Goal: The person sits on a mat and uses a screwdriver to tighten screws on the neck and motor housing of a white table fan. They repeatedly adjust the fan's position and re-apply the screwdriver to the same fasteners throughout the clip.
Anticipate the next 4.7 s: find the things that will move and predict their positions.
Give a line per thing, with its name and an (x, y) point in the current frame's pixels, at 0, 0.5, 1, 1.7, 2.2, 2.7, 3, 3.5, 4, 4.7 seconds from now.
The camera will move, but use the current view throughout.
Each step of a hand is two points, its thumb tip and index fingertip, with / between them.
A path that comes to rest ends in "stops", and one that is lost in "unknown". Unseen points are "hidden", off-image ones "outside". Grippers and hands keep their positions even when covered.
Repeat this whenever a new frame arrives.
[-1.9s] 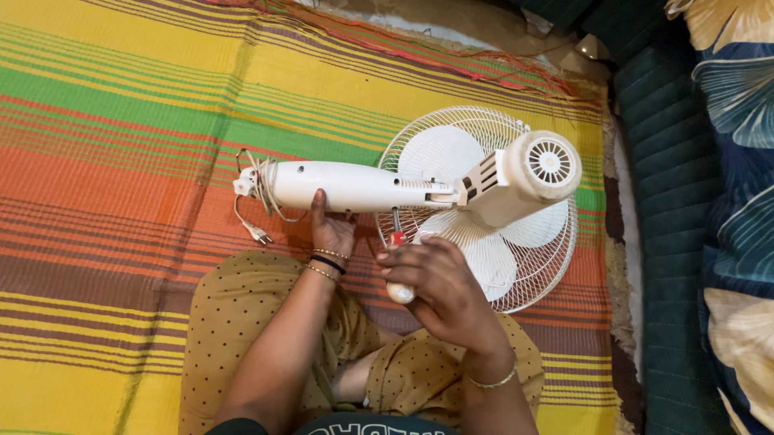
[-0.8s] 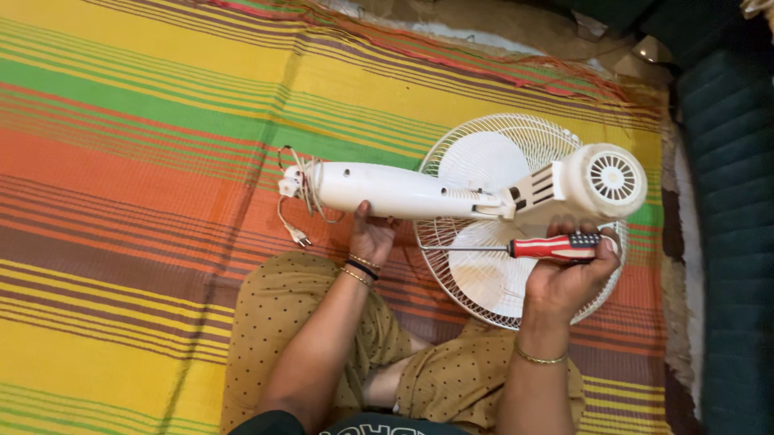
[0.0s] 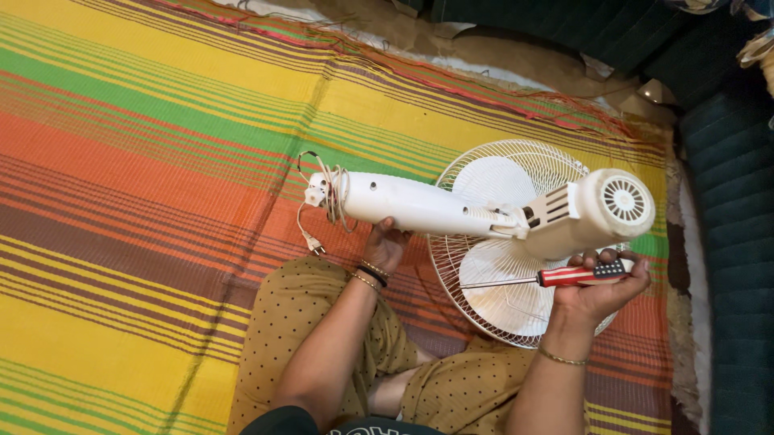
white table fan: (522, 220) (517, 212) (519, 214) (530, 212) (514, 202) stops
screwdriver with stars-and-stripes handle: (559, 278) (562, 274) (534, 275) (535, 266) (610, 277) (622, 268) (608, 256) (582, 248) (579, 247) (560, 274)
left hand: (389, 223)/(394, 206) (374, 199)/(379, 195) (371, 196)/(384, 198) (458, 246)/(453, 209) (465, 217)/(473, 177) (473, 222)/(472, 206) (476, 221)/(472, 216) (475, 220)/(474, 206) stops
right hand: (647, 263)/(625, 258) (654, 265)/(633, 260) (609, 246)/(592, 245) (609, 256)/(599, 253) (701, 297)/(686, 289) (696, 300)/(695, 284) (658, 283)/(675, 268) (612, 271)/(638, 260) (597, 267)/(630, 261) (565, 297)/(580, 286)

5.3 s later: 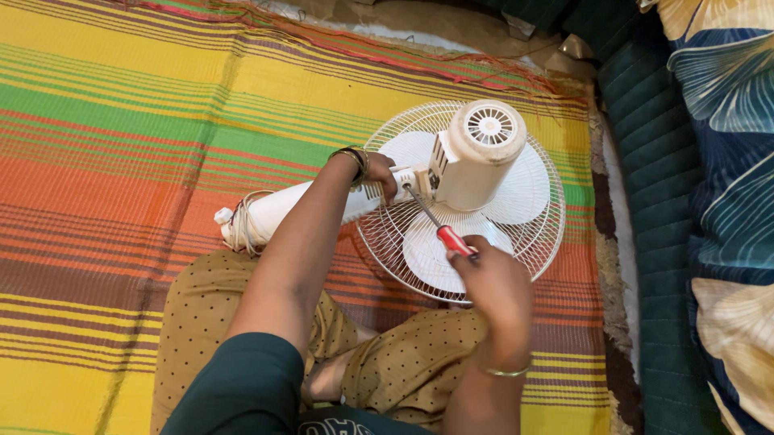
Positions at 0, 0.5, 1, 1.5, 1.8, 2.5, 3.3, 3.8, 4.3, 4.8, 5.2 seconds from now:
white table fan: (429, 179) (432, 181) (433, 182) (431, 176) (430, 179) (434, 188) (446, 186) (442, 190) (434, 188) (412, 199) (393, 247)
screwdriver with stars-and-stripes handle: (450, 238) (420, 238) (456, 250) (411, 255) (407, 263) (565, 298) (542, 318) (529, 330) stops
left hand: (386, 202)/(391, 186) (394, 207)/(390, 180) (397, 210)/(392, 170) (394, 200)/(388, 164) (396, 201)/(389, 164) (396, 206)/(403, 164) (359, 230)/(354, 223) (330, 203)/(344, 200) (301, 204)/(315, 182) (269, 189)/(283, 170) (215, 174)/(229, 183)
right hand: (454, 255)/(468, 242) (395, 249)/(425, 247) (454, 257)/(471, 257) (424, 251)/(404, 255) (415, 247)/(388, 256) (549, 272)/(545, 269) (562, 256)/(556, 252) (580, 237)/(546, 230) (572, 229)/(556, 231) (592, 222)/(571, 209) (616, 209)/(602, 188)

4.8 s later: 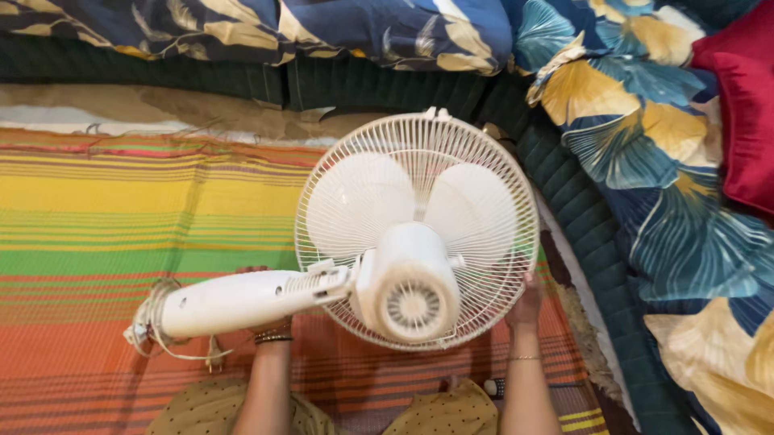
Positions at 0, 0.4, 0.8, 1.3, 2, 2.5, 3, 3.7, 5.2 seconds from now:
white table fan: (369, 275) (356, 333) (343, 350) (339, 362) (359, 322) (348, 333) (349, 332) (346, 332) (342, 343)
left hand: (225, 287)/(238, 267) (166, 291)/(182, 300) (184, 291)/(194, 288) (211, 296)/(224, 283) (320, 332)/(334, 326) (312, 324)/(288, 333) (317, 331)/(291, 330) (302, 323)/(285, 351) (498, 378)/(456, 305)
right hand: (530, 273)/(512, 261) (546, 260)/(531, 243) (568, 299)/(569, 260) (423, 271)/(468, 237) (449, 205)/(477, 195) (452, 188)/(479, 184) (462, 195)/(483, 185) (460, 197)/(482, 186) (439, 195)/(468, 175)

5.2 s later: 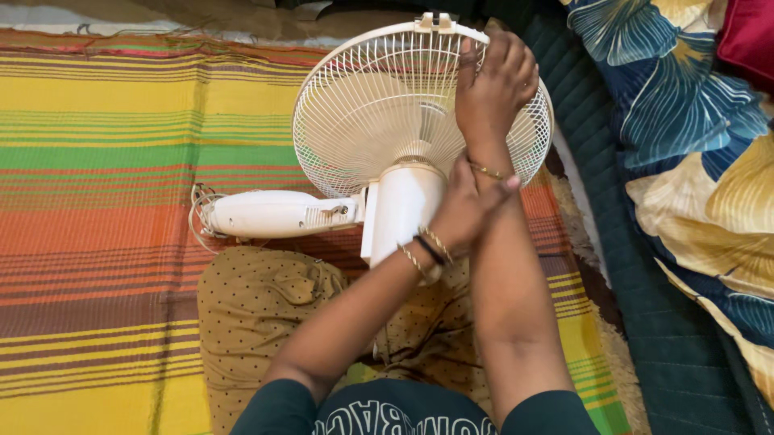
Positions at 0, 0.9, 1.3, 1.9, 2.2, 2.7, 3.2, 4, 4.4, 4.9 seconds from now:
white table fan: (381, 191) (382, 182) (378, 179) (382, 193) (396, 194) (396, 174) (394, 161) (383, 153) stops
left hand: (514, 180)/(478, 146) (437, 266)/(422, 195) (433, 256)/(420, 190) (443, 269)/(424, 207) (442, 230)/(419, 179) (432, 287)/(420, 265) (380, 256)/(379, 252) (409, 179)/(394, 155) (223, 208)/(218, 207) (316, 282)/(316, 276)
right hand: (467, 47)/(491, 32) (468, 110)/(490, 81) (425, 217)/(442, 228) (417, 235)/(448, 191) (422, 235)/(438, 195) (411, 177)/(434, 148) (407, 160)/(432, 134) (402, 148)/(416, 122) (397, 149)/(419, 126) (401, 156)/(420, 133)

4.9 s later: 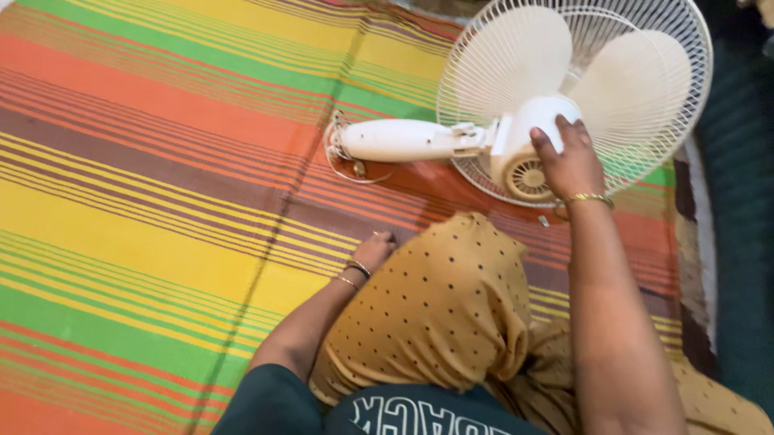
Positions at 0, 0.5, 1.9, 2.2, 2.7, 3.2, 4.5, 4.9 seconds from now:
white table fan: (510, 130) (513, 128) (528, 116) (517, 110) (525, 114) (525, 138) (538, 155) (530, 137)
left hand: (395, 250)/(396, 246) (410, 252)/(402, 243) (338, 127)/(351, 138) (327, 130)/(332, 133) (326, 134)/(331, 138) (326, 146)/(329, 151) (428, 204)/(425, 204) (480, 252)/(478, 246)
right hand: (535, 133)/(562, 118) (541, 128)/(564, 115) (625, 74)/(615, 89) (603, 55)/(601, 74) (629, 58)/(613, 77) (627, 74)/(631, 106) (628, 126)/(645, 123) (607, 134)/(633, 124)

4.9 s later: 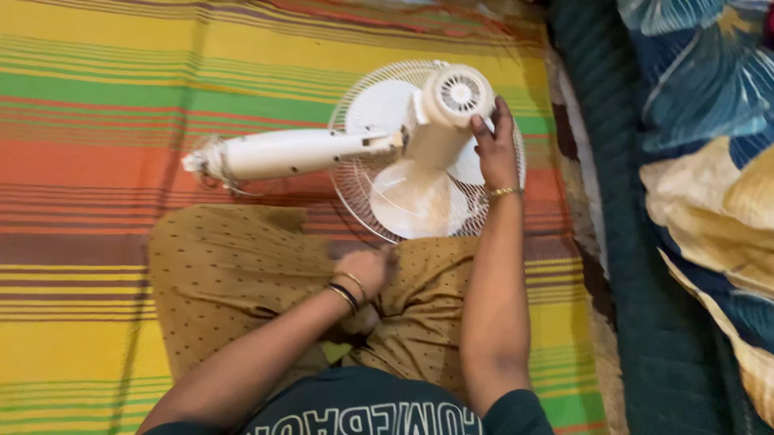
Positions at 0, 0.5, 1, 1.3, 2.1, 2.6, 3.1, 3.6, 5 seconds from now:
white table fan: (405, 140) (407, 151) (407, 151) (407, 151) (407, 151) (400, 152) (397, 150) (402, 155) (413, 159)
screwdriver with stars-and-stripes handle: hidden hidden (593, 253) (547, 177) (374, 174) (364, 180) (363, 183) (389, 206) (365, 183)
left hand: (385, 259)/(383, 251) (383, 189)/(380, 186) (329, 148)/(330, 142) (342, 155)/(347, 152) (350, 196)/(356, 200) (328, 198)/(343, 193) (323, 193)/(340, 190) (358, 196)/(375, 208) (308, 186)/(337, 182)
right hand: (476, 124)/(500, 106) (508, 236)/(504, 249) (601, 252)/(617, 250) (534, 179)/(552, 176) (358, 192)/(352, 179) (357, 190)/(347, 177) (361, 194)/(347, 175) (383, 194)/(376, 198) (384, 214)/(384, 181)

